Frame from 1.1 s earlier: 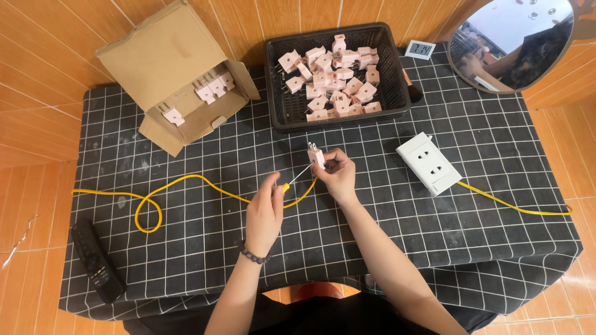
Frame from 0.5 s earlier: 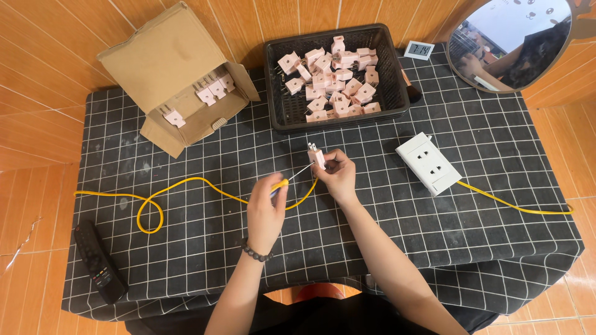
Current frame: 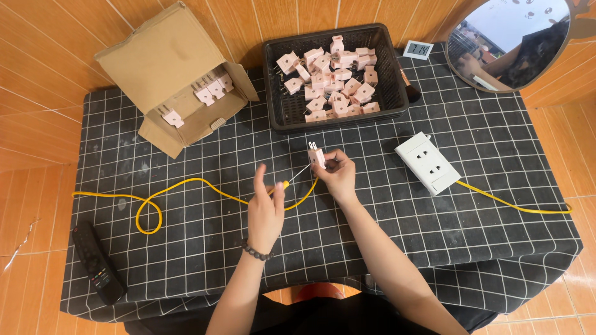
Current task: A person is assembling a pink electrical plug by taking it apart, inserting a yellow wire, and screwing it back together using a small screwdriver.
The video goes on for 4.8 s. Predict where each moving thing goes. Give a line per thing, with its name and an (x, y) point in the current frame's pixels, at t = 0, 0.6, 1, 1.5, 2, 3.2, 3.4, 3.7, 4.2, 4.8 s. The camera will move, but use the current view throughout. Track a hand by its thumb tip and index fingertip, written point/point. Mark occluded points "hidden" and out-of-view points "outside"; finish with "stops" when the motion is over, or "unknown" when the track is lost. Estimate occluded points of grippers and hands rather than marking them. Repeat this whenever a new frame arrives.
small yellow-handled screwdriver: (287, 184) (288, 182) (291, 182) (292, 184) (293, 185) (293, 193) (286, 186) (288, 191) (290, 192) (296, 192)
left hand: (279, 187)/(265, 168) (279, 185)/(269, 164) (290, 189)/(283, 171) (295, 188)/(290, 180) (294, 187)/(290, 180) (290, 193)/(302, 189) (286, 192)/(290, 181) (292, 195)/(293, 182) (288, 196)/(295, 183) (293, 195)/(301, 184)
right hand: (311, 165)/(321, 159) (311, 164)/(321, 158) (313, 162)/(322, 158) (314, 159)/(315, 151) (314, 161)/(316, 153) (311, 168)/(319, 156) (310, 171)/(317, 160) (310, 169)/(316, 156) (313, 162)/(312, 152) (310, 165)/(309, 154)

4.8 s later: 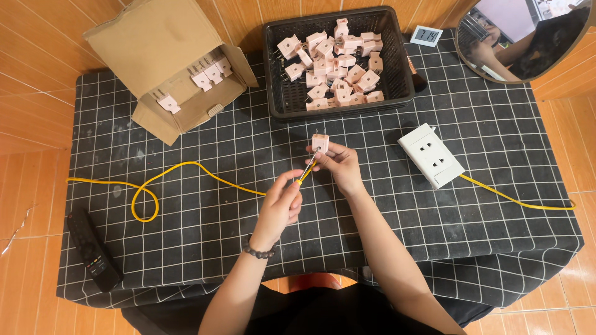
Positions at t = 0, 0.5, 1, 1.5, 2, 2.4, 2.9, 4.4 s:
pink plug with yellow wire: (319, 143) (318, 145) (316, 149) (330, 146) (361, 155) (331, 167) (318, 164) (299, 164)
small yellow-handled screwdriver: (299, 181) (296, 183) (292, 171) (263, 147) (262, 138) stops
white power strip with yellow cord: (431, 155) (431, 155) (431, 155) (431, 155) (431, 155) (431, 155) (429, 160) (313, 165)
left hand: (296, 185)/(305, 173) (293, 182)/(303, 169) (286, 186)/(296, 166) (266, 152)/(269, 141) (336, 184)/(338, 170) (328, 183)/(336, 173) (319, 174)/(320, 161) (307, 179)/(298, 142)
right hand: (314, 153)/(312, 142) (312, 155)/(314, 139) (311, 157)/(315, 141) (330, 142)/(324, 134) (376, 155)/(354, 140) (336, 144)/(327, 178) (400, 173)/(448, 137) (306, 187)/(317, 136)

